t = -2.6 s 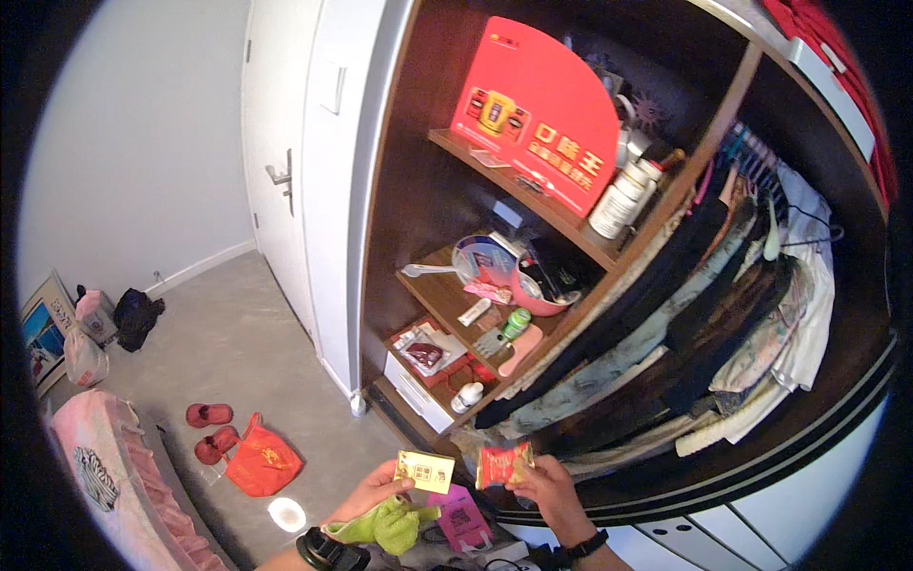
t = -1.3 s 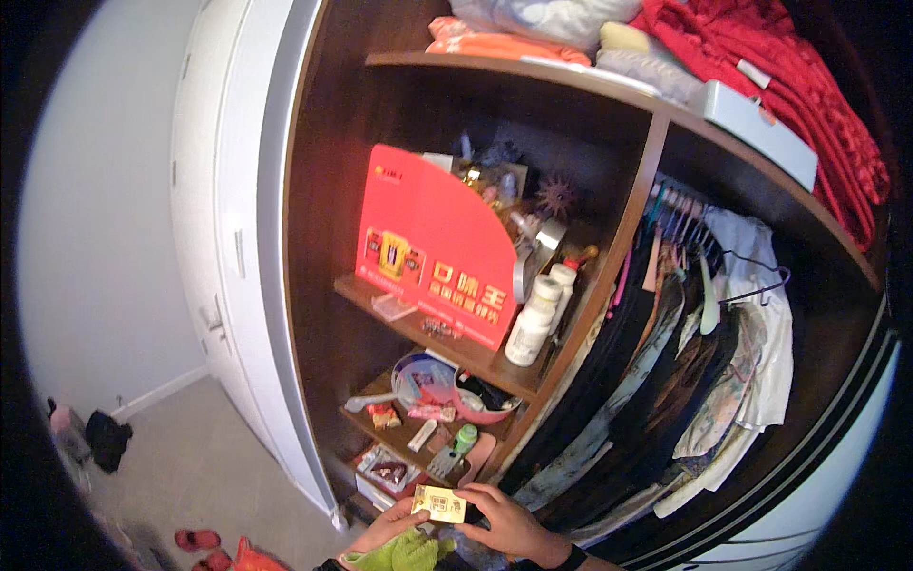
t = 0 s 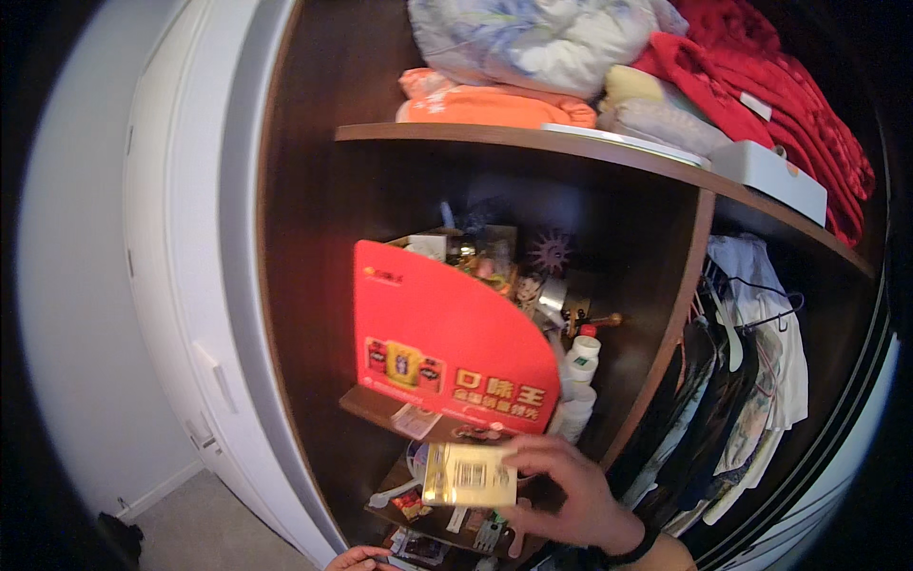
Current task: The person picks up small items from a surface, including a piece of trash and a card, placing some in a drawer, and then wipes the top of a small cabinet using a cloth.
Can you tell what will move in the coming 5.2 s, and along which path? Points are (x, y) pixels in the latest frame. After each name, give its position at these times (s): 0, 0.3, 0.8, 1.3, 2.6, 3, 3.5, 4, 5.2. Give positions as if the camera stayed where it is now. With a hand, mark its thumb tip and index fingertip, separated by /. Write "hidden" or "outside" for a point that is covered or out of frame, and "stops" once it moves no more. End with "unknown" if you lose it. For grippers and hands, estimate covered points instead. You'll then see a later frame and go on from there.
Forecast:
green cloth: hidden hidden hidden hidden (380, 483) (382, 465) (355, 466) outside outside
gold cigarette box: (469, 475) (504, 503) hidden hidden (355, 410) (370, 406) (349, 388) hidden hidden
left hand: (371, 561)/(387, 552) (418, 529)/(438, 514) (475, 514)/(477, 489) (491, 515)/(497, 493) (352, 427)/(318, 394) (353, 411)/(344, 389) (332, 414)/(317, 390) outside outside
right hand: (501, 514)/(506, 460) (535, 532)/(546, 493) (533, 514)/(530, 491) (528, 523)/(523, 503) (532, 488)/(529, 480) (531, 482)/(528, 474) (513, 475)/(509, 462) outside unknown

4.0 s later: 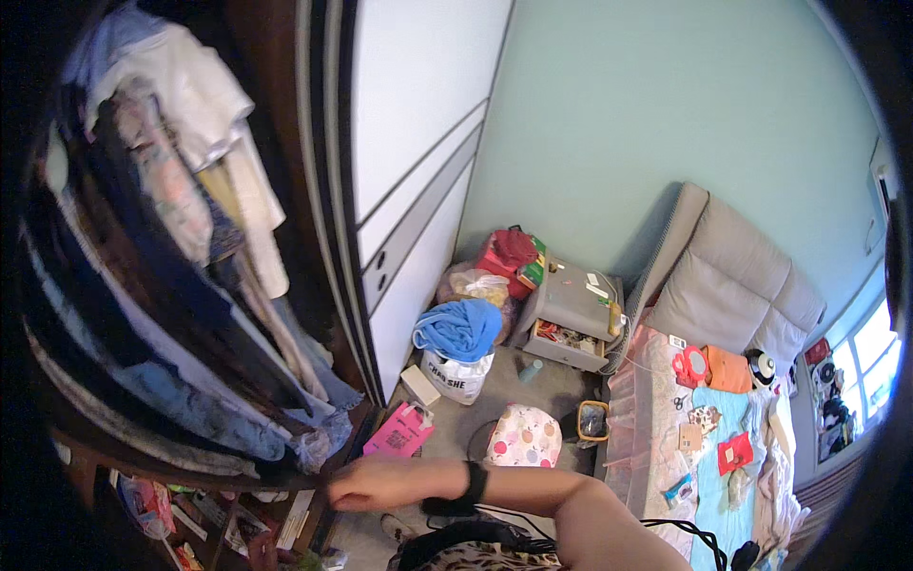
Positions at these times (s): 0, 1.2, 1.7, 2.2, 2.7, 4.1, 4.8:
green cloth: (304, 562) (445, 332) (493, 261) (574, 276) (585, 311) (557, 341) (536, 329)
left hand: (304, 563)/(279, 544) (445, 293)/(443, 304) (490, 228)/(491, 245) (565, 261)/(573, 267) (585, 304)/(581, 304) (555, 332)/(561, 331) (534, 315)/(538, 320)
right hand: (343, 508)/(346, 499) (606, 317)/(610, 312) (634, 297)/(634, 294) (622, 287)/(617, 282) (593, 316)/(590, 314) (581, 350)/(578, 350) (607, 333)/(619, 337)

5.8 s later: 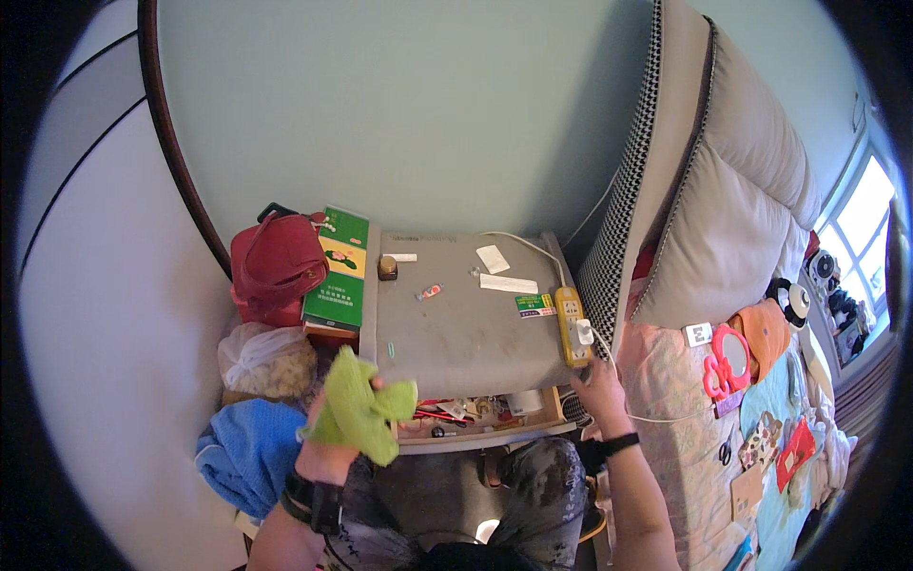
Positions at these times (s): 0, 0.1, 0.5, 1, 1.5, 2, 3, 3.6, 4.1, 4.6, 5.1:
green cloth: (361, 407) (341, 362) (362, 337) (355, 330) (380, 326) (370, 340) (357, 336) (464, 413) (473, 400) (484, 429) (462, 463)
long white paper packet: (508, 284) (508, 284) (493, 284) (498, 268) (597, 383) (713, 416) hidden hidden hidden hidden hidden
small white card: (492, 258) (492, 258) (492, 258) (491, 254) (603, 369) hidden hidden hidden hidden hidden hidden
small silver metal piece: (475, 271) (475, 271) (475, 271) (475, 271) (475, 271) (475, 271) (469, 280) (487, 365) (485, 356) (497, 393) hidden
left hand: (332, 377)/(358, 369) (308, 335)/(332, 323) (335, 315)/(356, 305) (325, 309)/(347, 300) (349, 306)/(369, 295) (356, 322)/(371, 307) (326, 307)/(350, 306) (477, 380)/(491, 352) (480, 370)/(485, 352) (499, 397)/(496, 389) (500, 444)/(502, 448)
right hand: (575, 379)/(593, 364) (559, 407)/(564, 393) (508, 298)/(506, 283) (499, 265)/(504, 263) (610, 388)/(615, 382) (721, 416)/(721, 413) (473, 288)/(476, 280) (496, 374)/(506, 357) (495, 361)/(498, 352) (512, 401)/(509, 393) (458, 382)/(452, 369)

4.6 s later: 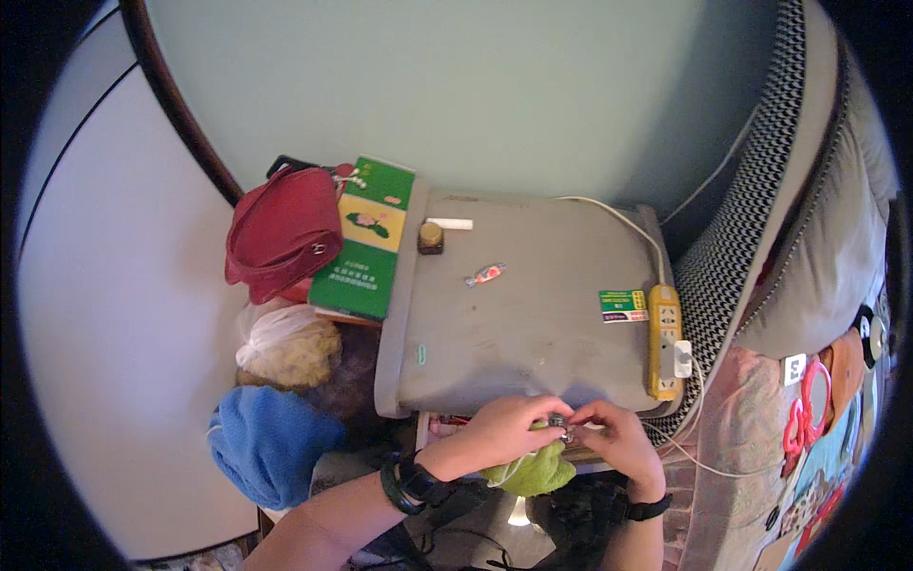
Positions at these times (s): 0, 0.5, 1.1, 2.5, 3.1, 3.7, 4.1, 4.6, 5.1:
green cloth: (534, 468) (489, 524) (288, 414) (355, 363) (314, 347) (490, 439) (507, 429) (481, 428) (475, 438)
wrapped candy: (486, 274) (486, 274) (486, 274) (486, 274) (490, 285) (524, 386) (541, 378) (516, 389) (534, 387)
left hand: (562, 431)/(561, 416) (544, 514)/(546, 514) (261, 355)/(280, 374) (341, 296)/(363, 306) (294, 285)/(313, 279) (511, 384)/(516, 375) (524, 379)/(531, 371) (498, 379)/(493, 376) (503, 381)/(499, 388)
right hand: (578, 433)/(576, 422) (512, 406)/(507, 387) (438, 390)/(435, 358) (765, 440)/(780, 411) (509, 290)/(509, 281) (527, 394)/(535, 379) (559, 387)/(559, 373) (529, 408)/(533, 406) (560, 392)/(567, 385)

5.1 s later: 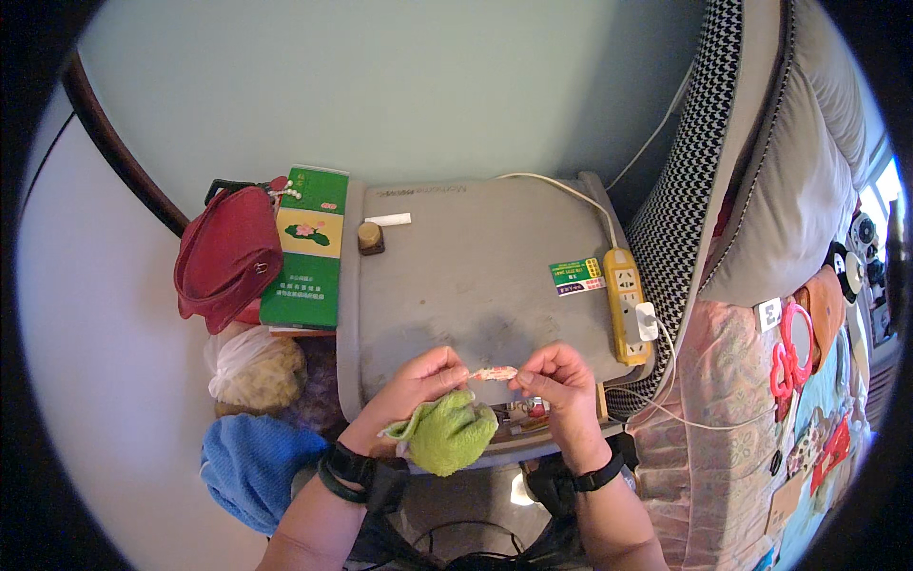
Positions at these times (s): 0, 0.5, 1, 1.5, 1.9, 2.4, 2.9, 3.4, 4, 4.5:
green cloth: (447, 433) (364, 407) (380, 409) (444, 430) (452, 428) (463, 431) (469, 421) (474, 431) (467, 429) (472, 424)
wrapped candy: (495, 374) (409, 332) (427, 335) (491, 372) (507, 370) (494, 363) (488, 361) (490, 363) (475, 360) (475, 356)
left hand: (463, 372)/(462, 379) (368, 331)/(378, 349) (387, 329)/(392, 344) (470, 365)/(470, 377) (481, 364)/(479, 377) (489, 370)/(497, 361) (474, 366)/(476, 358) (485, 376)/(485, 349) (475, 374)/(478, 355) (473, 369)/(472, 363)
right hand: (523, 375)/(529, 367) (574, 321)/(579, 316) (534, 376)/(532, 373) (516, 368)/(500, 364) (519, 377)/(519, 362) (506, 375)/(511, 361) (521, 370)/(527, 361) (501, 372)/(503, 359) (495, 379)/(500, 373) (491, 375)/(496, 370)

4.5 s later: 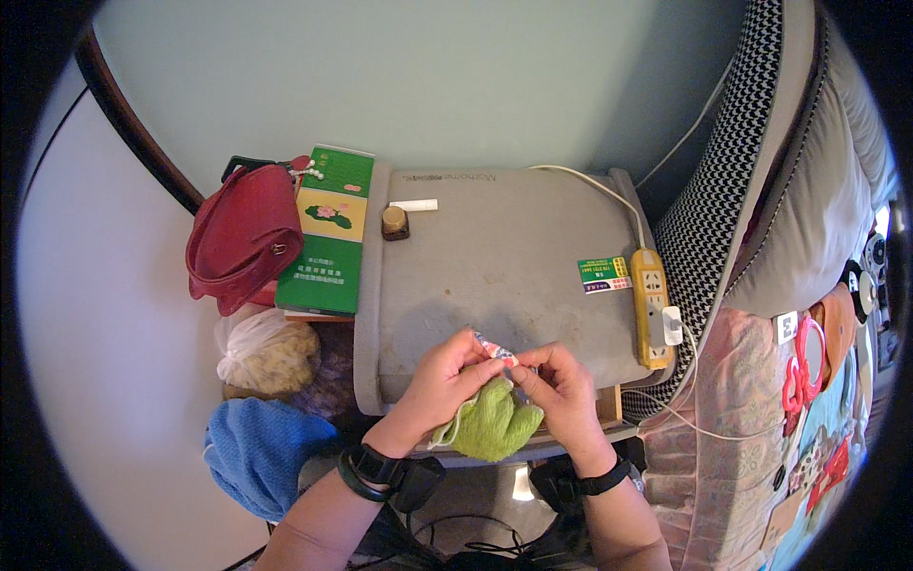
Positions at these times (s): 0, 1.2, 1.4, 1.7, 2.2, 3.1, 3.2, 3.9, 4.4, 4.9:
green cloth: (491, 421) (490, 427) (493, 428) (481, 436) (488, 429) (508, 435) (508, 437) (498, 433) (515, 431) (495, 427)
wrapped candy: (498, 351) (506, 362) (504, 366) (506, 376) (504, 365) (523, 364) (524, 366) (529, 365) (521, 360) (511, 356)
left hand: (496, 364)/(494, 358) (507, 368)/(516, 352) (508, 369)/(512, 360) (511, 379)/(515, 372) (511, 371)/(514, 363) (509, 366)/(514, 363) (510, 368)/(518, 369) (514, 369)/(523, 362) (518, 378)/(514, 364) (506, 367)/(509, 362)
right hand: (514, 372)/(519, 366) (527, 375)/(533, 370) (528, 375)/(534, 364) (530, 373)/(533, 371) (529, 372)/(527, 372) (535, 370)/(532, 370) (536, 370)/(534, 371) (542, 373)/(534, 369) (531, 374)/(529, 368) (551, 372)/(540, 360)

